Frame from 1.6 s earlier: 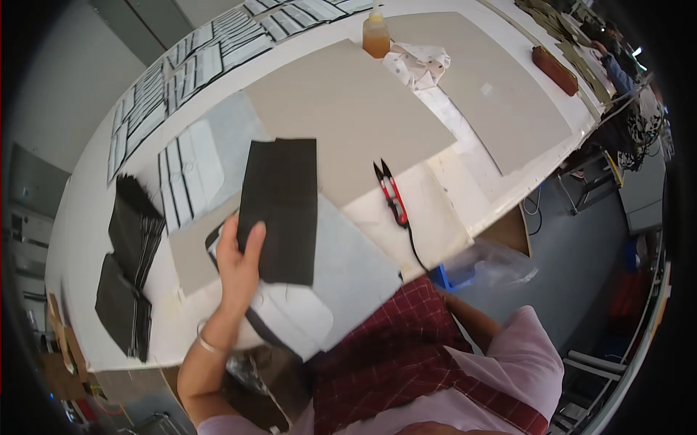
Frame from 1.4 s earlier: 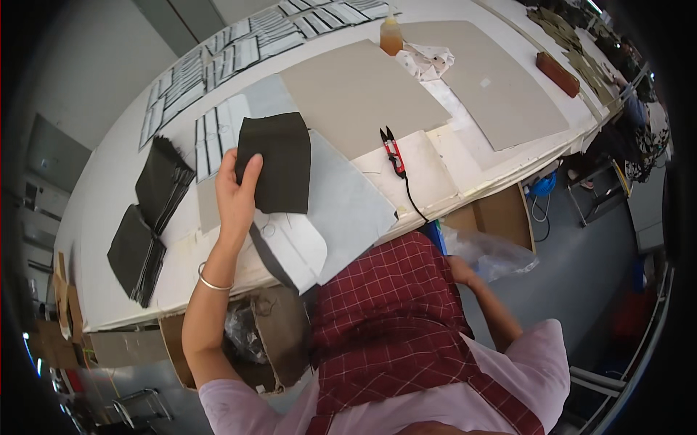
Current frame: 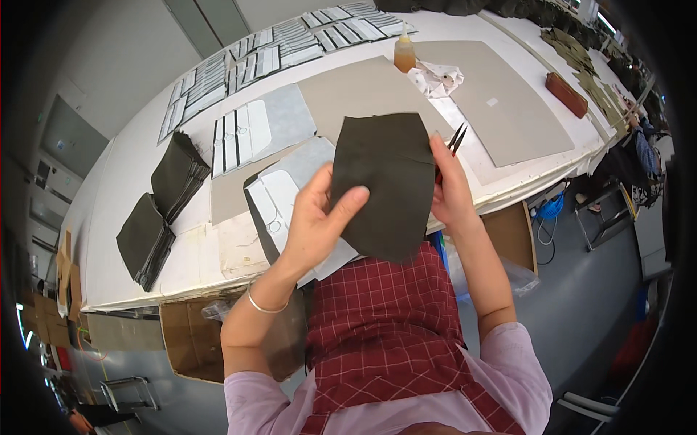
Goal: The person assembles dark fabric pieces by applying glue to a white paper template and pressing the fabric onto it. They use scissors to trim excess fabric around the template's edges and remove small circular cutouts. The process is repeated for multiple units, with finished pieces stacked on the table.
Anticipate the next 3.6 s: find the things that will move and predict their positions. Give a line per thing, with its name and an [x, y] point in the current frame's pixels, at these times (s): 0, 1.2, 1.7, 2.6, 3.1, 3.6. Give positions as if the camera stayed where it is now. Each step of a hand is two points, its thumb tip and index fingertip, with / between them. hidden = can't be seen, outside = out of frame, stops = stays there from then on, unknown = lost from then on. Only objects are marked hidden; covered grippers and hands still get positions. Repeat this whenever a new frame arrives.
dark fabric piece with white backing: [383, 185] [384, 219] [384, 215] [384, 214] [384, 209] [380, 209]
red thread snips: [450, 152] [478, 205] [432, 201] [427, 195] [454, 201] [436, 246]
left hand: [362, 187]/[361, 167] [408, 198]/[408, 193] [408, 185]/[405, 190] [409, 185]/[406, 190] [408, 180]/[402, 186] [177, 260]/[173, 249]
right hand: [428, 141]/[410, 147] [460, 222]/[470, 215] [427, 209]/[445, 207] [420, 200]/[439, 202] [437, 213]/[451, 211] [416, 248]/[436, 255]

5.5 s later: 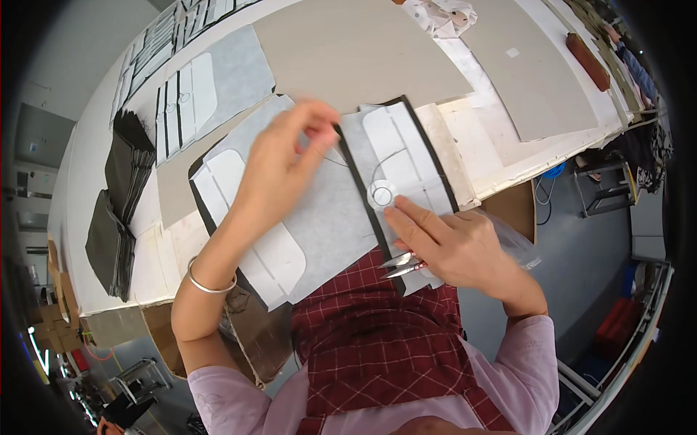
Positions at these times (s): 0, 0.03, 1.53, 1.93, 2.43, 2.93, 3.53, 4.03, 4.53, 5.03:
red thread snips: [412, 264] [412, 264] [404, 261] [404, 262] [406, 261] [424, 259] [404, 162] [404, 161] [505, 173] [468, 254]
left hand: [333, 140]/[332, 130] [345, 153]/[345, 142] [373, 185]/[367, 179] [372, 180]/[367, 173] [363, 167]/[358, 154] [358, 188]/[350, 180] [369, 181]/[362, 174] [370, 178]/[361, 171] [346, 181]/[343, 176] [271, 215]/[269, 207]
right hand: [404, 244]/[397, 215] [405, 242]/[399, 214] [412, 236]/[394, 212] [413, 233]/[395, 214] [411, 231]/[390, 214] [423, 234]/[401, 214] [396, 181]/[433, 162] [394, 181]/[431, 164] [485, 190]/[487, 173] [455, 238]/[468, 244]

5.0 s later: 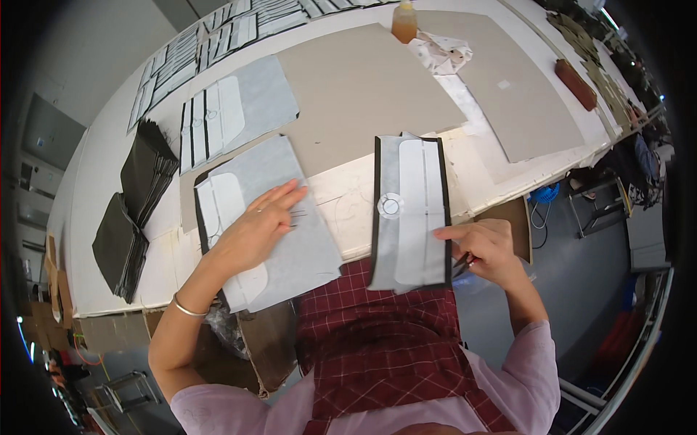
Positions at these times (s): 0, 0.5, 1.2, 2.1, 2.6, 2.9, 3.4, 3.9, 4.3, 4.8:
dark fabric piece with white backing: [412, 212] [374, 198] [374, 198] [378, 188] [390, 195] [386, 195] [369, 159] [370, 171] [380, 166] [382, 166]
red thread snips: [465, 262] [474, 159] [485, 150] stops
squeeze bottle of amber glue: [404, 23] [404, 23] [406, 12] [511, 66] [555, 96] [577, 129] [546, 122] [492, 106] [454, 98] [451, 104]
left hand: [289, 227]/[289, 219] [142, 312]/[143, 311] [181, 328]/[180, 341] [360, 267]/[366, 219] [378, 194]/[370, 150] [407, 165]/[393, 138] [338, 176]/[348, 188] [312, 213]/[305, 178] [332, 205]/[324, 164] [347, 203]/[341, 160]
right hand: [453, 249]/[464, 252] [451, 169]/[465, 156] [411, 33]/[399, 27] [536, 61]/[507, 47] [575, 106]/[547, 73] [599, 147]/[575, 97] [567, 129]/[542, 101] [507, 111]/[485, 92] [473, 103]/[450, 85] [459, 116]/[450, 78]

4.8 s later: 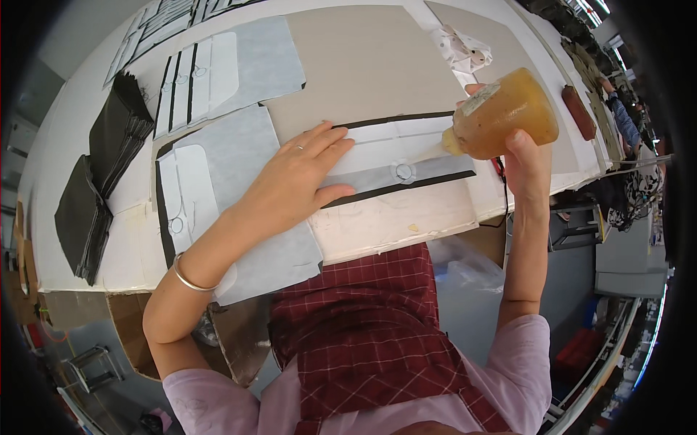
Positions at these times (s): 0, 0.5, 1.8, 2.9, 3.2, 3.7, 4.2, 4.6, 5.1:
dark fabric piece with white backing: [394, 158] [395, 154] [393, 155] [394, 157] [402, 158] [404, 158] [402, 163] [396, 160] [373, 156]
squeeze bottle of amber glue: [503, 115] [511, 110] [488, 122] [496, 99] [417, 88] [400, 96] [407, 111] [572, 107] [532, 105]
left hand: [349, 192]/[349, 143] [348, 189]/[347, 142] [346, 190]/[346, 140] [293, 189]/[313, 148] [305, 183]/[319, 143] [320, 200]/[319, 142] [317, 204]/[318, 142] [310, 203]/[315, 142] [439, 215]/[452, 157]
right hand: [504, 129]/[491, 83] [509, 108]/[500, 87] [468, 130]/[470, 97] [530, 90]/[499, 68] [411, 81]/[402, 71] [387, 90]/[386, 86] [403, 98]/[393, 95] [591, 104]/[549, 74] [544, 95]/[526, 89]

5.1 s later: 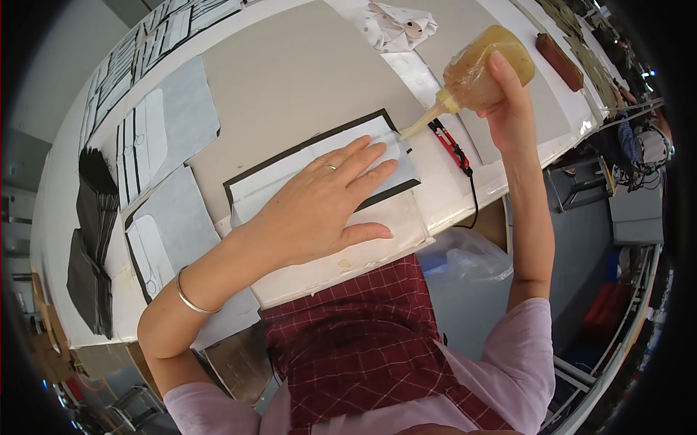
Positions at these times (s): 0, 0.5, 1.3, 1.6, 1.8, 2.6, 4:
squeeze bottle of amber glue: [486, 72] [468, 75] [474, 99] [559, 91] [541, 42] [495, 61] [495, 61]
left hand: [382, 238]/[389, 165] [367, 259]/[383, 179] [365, 264]/[383, 182] unknown
right hand: [497, 55]/[475, 53] [477, 59]/[455, 59] [482, 82]/[461, 85] [585, 80]/[534, 49] [527, 50]/[539, 14] [449, 101]/[441, 90] [511, 107]/[508, 100]

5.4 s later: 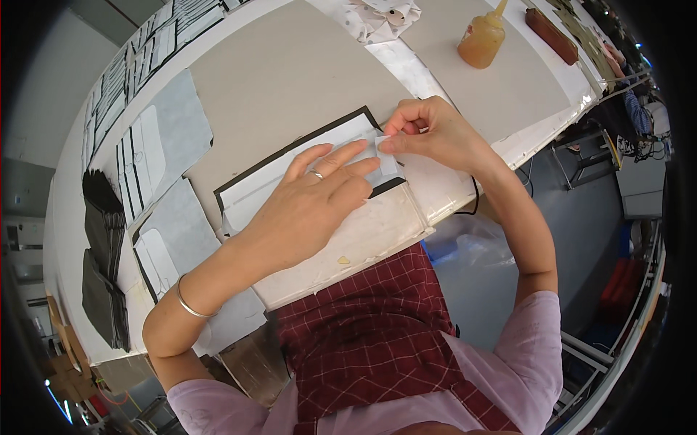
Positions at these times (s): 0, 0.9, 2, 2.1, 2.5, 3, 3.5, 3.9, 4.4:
red thread snips: [444, 130] [444, 130] [444, 130] [444, 130] [444, 130] [444, 130] [444, 130] [449, 115] [456, 94]
small white reinforcing strip: hidden hidden [289, 256] [286, 256] [252, 227] [250, 229] [250, 230] [239, 225] [241, 236]
left hand: [351, 202]/[349, 200] [358, 204]/[355, 203] [268, 283]/[257, 273] [258, 284]/[248, 273] [233, 287]/[214, 257] [273, 310]/[243, 246] [279, 317]/[250, 248] [276, 311]/[242, 252] [283, 151]/[279, 143]
right hand: [386, 147]/[394, 144] [393, 130]/[386, 117] [290, 264]/[297, 249] [288, 263]/[296, 247] [242, 221]/[253, 212] [247, 220]/[255, 211] [271, 220]/[260, 214] [334, 122]/[333, 111] [446, 96]/[450, 90]

